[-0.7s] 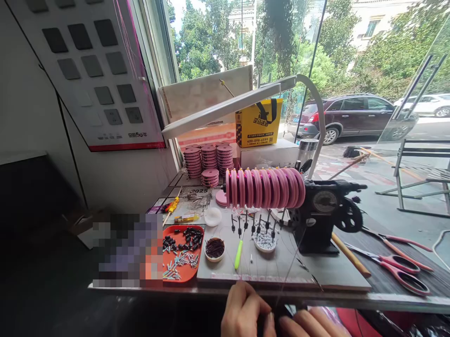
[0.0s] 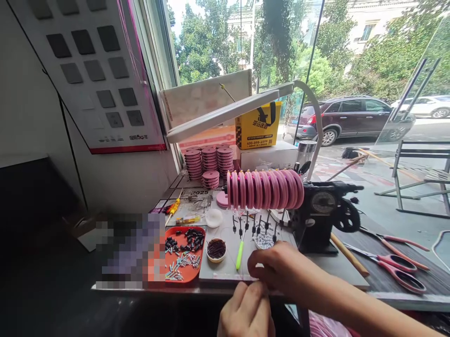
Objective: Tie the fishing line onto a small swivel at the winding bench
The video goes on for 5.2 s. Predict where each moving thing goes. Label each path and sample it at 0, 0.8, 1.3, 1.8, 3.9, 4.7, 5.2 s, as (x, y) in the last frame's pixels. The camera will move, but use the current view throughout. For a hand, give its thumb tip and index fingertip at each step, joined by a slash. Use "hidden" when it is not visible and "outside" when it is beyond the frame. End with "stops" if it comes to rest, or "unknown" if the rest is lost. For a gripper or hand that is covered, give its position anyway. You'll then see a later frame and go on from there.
thin pink fishing line: hidden (308, 276) (308, 278) (306, 277) (280, 276) (285, 281) (288, 282)
small metal swivel: hidden hidden (292, 315) hidden (268, 298) (273, 302) (277, 310)
left hand: (256, 297)/(272, 302) (285, 330)/(286, 327) (286, 322)/(287, 317) (283, 323)/(287, 330) (268, 304)/(267, 306) (275, 311)/(272, 315) (277, 316)/(274, 317)
right hand: (257, 270)/(260, 284) (293, 336)/outside unknown

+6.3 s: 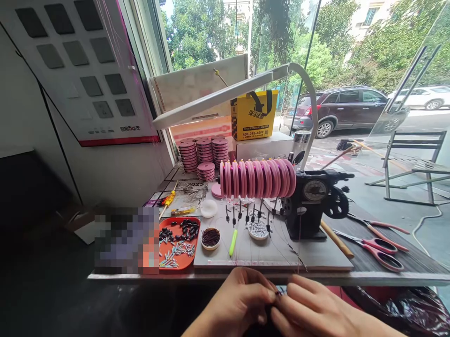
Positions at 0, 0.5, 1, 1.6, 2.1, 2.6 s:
left hand: (274, 300)/(274, 301) (275, 300)/(273, 301) (255, 282)/(266, 290) (272, 298)/(272, 299) (271, 299)/(269, 297) (271, 298)/(270, 301)
right hand: (285, 309)/(276, 320) (286, 326)/(279, 332) (263, 260)/(268, 272) (281, 293)/(283, 316) (291, 331)/(274, 329) (282, 328)/(276, 332)

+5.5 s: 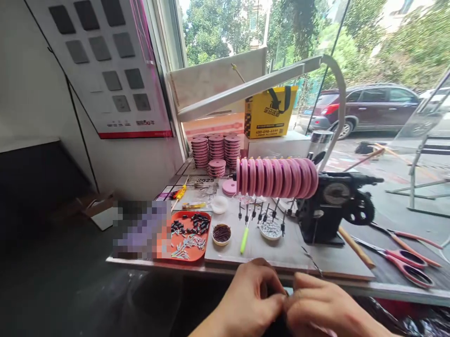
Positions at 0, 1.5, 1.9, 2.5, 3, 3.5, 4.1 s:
left hand: (285, 305)/(285, 308) (287, 300)/(283, 307) (268, 286)/(281, 288) (286, 306)/(283, 303) (272, 287)/(281, 297) (283, 306)/(282, 303) (279, 296)/(282, 307)
right hand: (291, 314)/(297, 336) (291, 302)/(288, 319) (269, 255)/(278, 265) (306, 322)/(290, 325) (276, 271)/(281, 286) (297, 317)/(298, 334) (280, 289)/(285, 308)

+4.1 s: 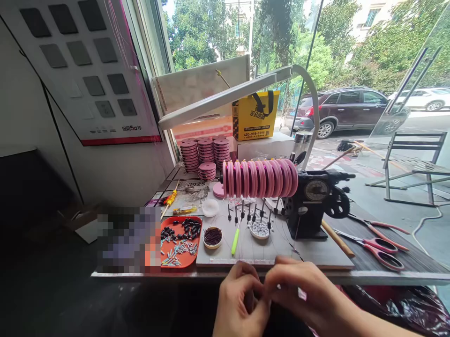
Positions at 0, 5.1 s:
right hand: (267, 288)/(273, 307) (303, 269)/(301, 286)

